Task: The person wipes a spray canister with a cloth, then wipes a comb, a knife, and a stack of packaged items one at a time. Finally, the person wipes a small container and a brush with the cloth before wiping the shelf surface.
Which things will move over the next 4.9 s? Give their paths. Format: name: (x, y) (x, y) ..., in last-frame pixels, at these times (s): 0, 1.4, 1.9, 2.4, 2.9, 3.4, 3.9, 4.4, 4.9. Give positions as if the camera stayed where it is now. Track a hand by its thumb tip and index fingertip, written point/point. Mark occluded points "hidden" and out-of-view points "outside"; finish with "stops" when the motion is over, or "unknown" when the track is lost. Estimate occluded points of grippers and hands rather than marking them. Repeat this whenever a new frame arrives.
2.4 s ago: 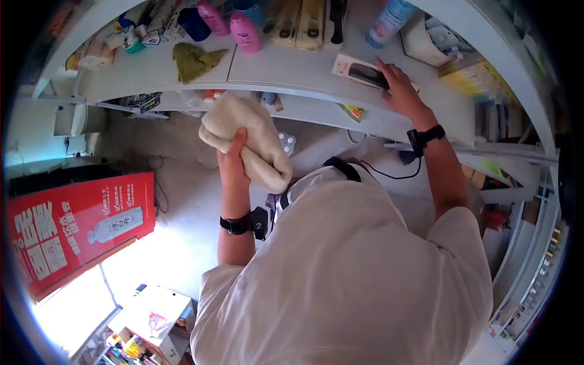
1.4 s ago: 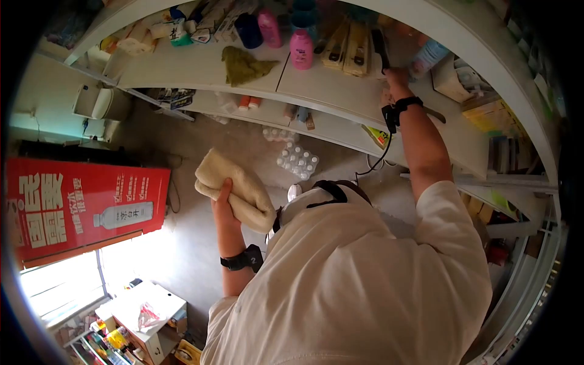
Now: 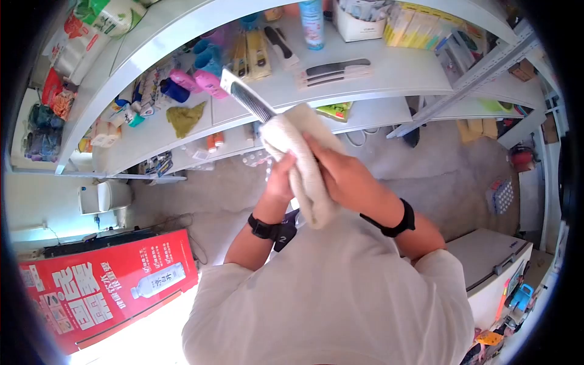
cream cloth: (301, 160) (301, 165) (311, 175) (254, 163) (213, 147) (196, 161) (229, 194) (213, 213) (225, 158)
black comb in white packet: (258, 108) (347, 167) (266, 129) (220, 113) (253, 143) (312, 93) (324, 67) (336, 63) (336, 63)
black comb in white packet: (278, 45) (278, 45) (278, 45) (278, 45) (278, 45) (278, 45) (278, 45) (274, 40) (260, 54)
left hand: (288, 153)/(300, 139) (290, 164)/(307, 139) (293, 162)/(301, 149) (241, 148)/(252, 136) (200, 137)/(211, 128) (180, 155)/(190, 145) (212, 192)/(218, 184) (197, 211)/(202, 203) (206, 149)/(223, 143)
right hand: (320, 170)/(308, 135) (412, 187)/(393, 168) (333, 185)/(318, 159) (271, 173)/(254, 146) (280, 163)/(262, 136) (333, 103)/(325, 79) (338, 67)/(324, 50) (287, 57)/(287, 41) (309, 70)/(294, 54)

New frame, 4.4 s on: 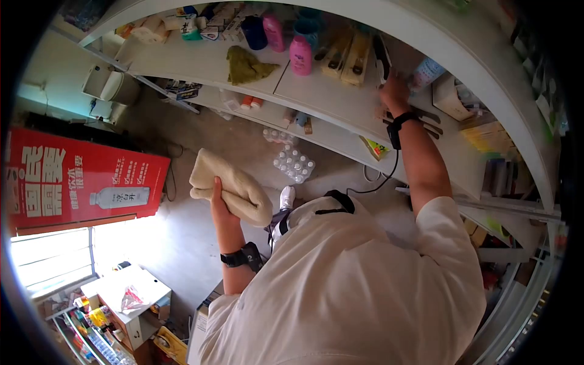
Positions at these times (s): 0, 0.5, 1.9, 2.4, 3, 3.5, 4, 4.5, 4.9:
cream cloth: (232, 187) (278, 142) (411, 203) (411, 196) (329, 181) (239, 140) (271, 123) (280, 165) (262, 189)
black comb in white packet: (382, 59) (385, 79) (418, 236) (414, 231) (340, 147) (288, 172) (346, 157) (413, 108) (413, 109)
left hand: (216, 177)/(224, 169) (266, 123)/(282, 125) (420, 198)/(420, 181) (420, 188)/(416, 171) (322, 166)/(331, 157) (233, 133)/(244, 116) (267, 113)/(273, 104) (279, 157)/(276, 145) (257, 181)/(254, 170)
right hand: (383, 84)/(393, 70) (415, 129)/(417, 109) (418, 262)/(422, 255) (415, 264)/(419, 255) (346, 214)/(345, 186) (299, 193)/(282, 162) (386, 183)/(382, 169) (440, 122)/(436, 110) (386, 82)/(392, 70)

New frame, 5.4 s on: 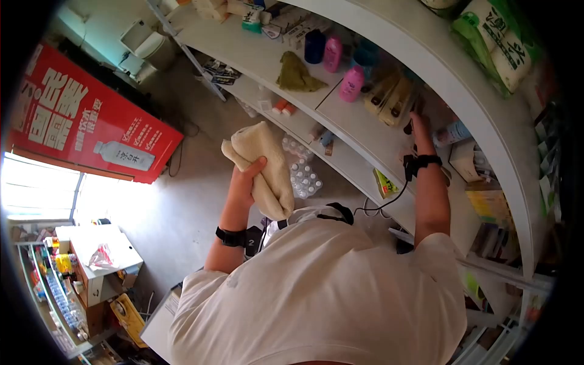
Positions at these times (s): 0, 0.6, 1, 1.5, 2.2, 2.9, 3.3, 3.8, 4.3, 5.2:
cream cloth: (265, 168) (360, 177) (370, 185) (381, 225) (388, 267) (324, 143) (301, 148) (280, 164) (252, 172) (301, 163)
black comb in white packet: (413, 114) (386, 136) (378, 220) (394, 251) (410, 220) (374, 189) (418, 178) (427, 153) (430, 157) (434, 163)
black comb in white packet: hidden (414, 114) (414, 114) (414, 114) (414, 114) (414, 114) (414, 114) (414, 114) (413, 113) (377, 130)
left hand: (263, 157)/(264, 146) (370, 163)/(378, 167) (375, 176)/(383, 175) (382, 213)/(389, 209) (401, 258)/(402, 249) (326, 128)/(330, 122) (302, 138)/(304, 130) (279, 156)/(276, 147) (253, 165)/(252, 155) (297, 145)/(311, 150)
right hand: (408, 112)/(413, 112) (363, 201)/(392, 178) (372, 243)/(393, 220) (390, 285)/(404, 268) (394, 280)/(404, 264) (387, 227)/(398, 203) (426, 200)/(437, 188) (438, 159)/(434, 144) (402, 120)/(410, 121) (369, 171)/(379, 148)

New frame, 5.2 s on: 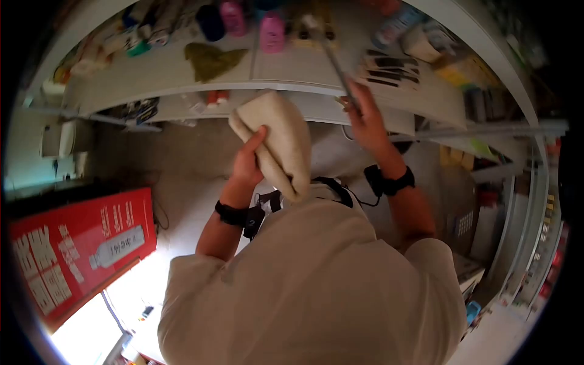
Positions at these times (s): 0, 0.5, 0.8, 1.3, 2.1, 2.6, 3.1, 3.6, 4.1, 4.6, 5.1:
cream cloth: (276, 141) (380, 141) (429, 184) (457, 193) (409, 176) (328, 161) (254, 135) (252, 145) (233, 181) (268, 143) (301, 140)
black comb in white packet: (332, 62) (390, 120) (442, 133) (462, 153) (405, 164) (301, 102) (384, 77) (385, 62) (393, 64) stops
yellow comb in clear packet: (325, 25) (325, 25) (325, 25) (325, 25) (325, 25) (325, 25) (325, 25) (325, 25) (323, 27) (329, 59) (320, 127)
left hand: (262, 127)/(277, 121) (371, 117)/(380, 111) (440, 171)/(432, 151) (464, 185)/(458, 168) (416, 183)/(410, 150) (324, 154)/(314, 125) (242, 122)/(233, 109) (240, 137)/(226, 130) (218, 175)/(205, 168) (243, 127)/(257, 118) (274, 111)/(303, 89)
right hand: (348, 106)/(346, 79) (394, 176)/(400, 152) (444, 188)/(447, 172) (465, 200)/(468, 186) (432, 191)/(421, 185) (341, 164)/(341, 144) (401, 100)/(406, 81) (398, 70)/(391, 53) (322, 31)/(329, 33) (350, 91)/(353, 83) (352, 188)/(337, 165)

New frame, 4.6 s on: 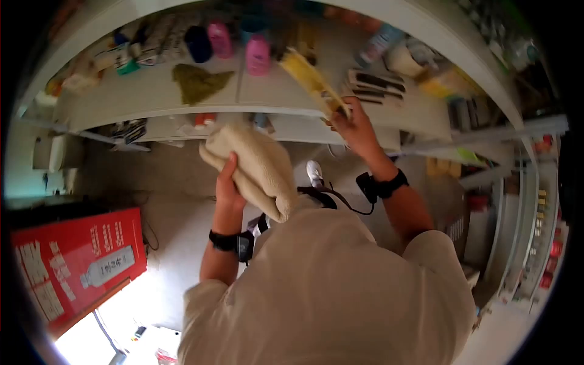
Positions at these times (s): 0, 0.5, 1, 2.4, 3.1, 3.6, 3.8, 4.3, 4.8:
cream cloth: (255, 168) (287, 165) (331, 217) (409, 224) (231, 237) (267, 185) (282, 174) (250, 149) (239, 179)
yellow comb in clear packet: (313, 82) (304, 152) (360, 221) (403, 168) (246, 202) (244, 141) (280, 126) (379, 90) (368, 74)
left hand: (230, 152)/(244, 143) (260, 138)/(288, 114) (309, 204)/(310, 173) (413, 220)/(404, 191) (214, 208)/(232, 172) (261, 180)/(267, 156) (279, 169)/(275, 145) (242, 133)/(235, 120) (226, 167)/(217, 160)
right hand: (334, 113)/(337, 104) (338, 209)/(323, 189) (384, 248)/(379, 231) (418, 224)/(420, 200) (317, 224)/(293, 206) (304, 195)/(287, 185) (306, 187)/(298, 171) (400, 108)/(394, 97) (369, 82)/(366, 66)

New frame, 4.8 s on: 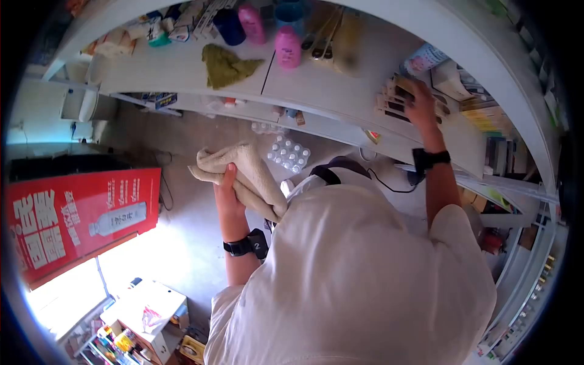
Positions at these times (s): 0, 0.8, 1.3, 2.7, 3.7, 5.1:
cream cloth: (244, 178) (222, 212) (288, 172) (338, 261) (207, 220) (258, 177)
yellow comb in clear packet: (408, 89) (416, 96) (422, 100) stops
yellow comb in clear packet: (348, 46) (362, 53) (266, 128) (320, 225) (212, 209) (360, 133)
left hand: (231, 165)/(227, 153) (204, 203)/(210, 190) (269, 155)/(297, 144) (323, 256)/(331, 227) (172, 196)/(183, 177) (237, 152)/(250, 138)
right hand: (407, 98)/(407, 80) (356, 64)/(374, 59) (298, 199)/(297, 169) (355, 269)/(345, 261) (268, 232)/(250, 219) (398, 168)/(386, 140)

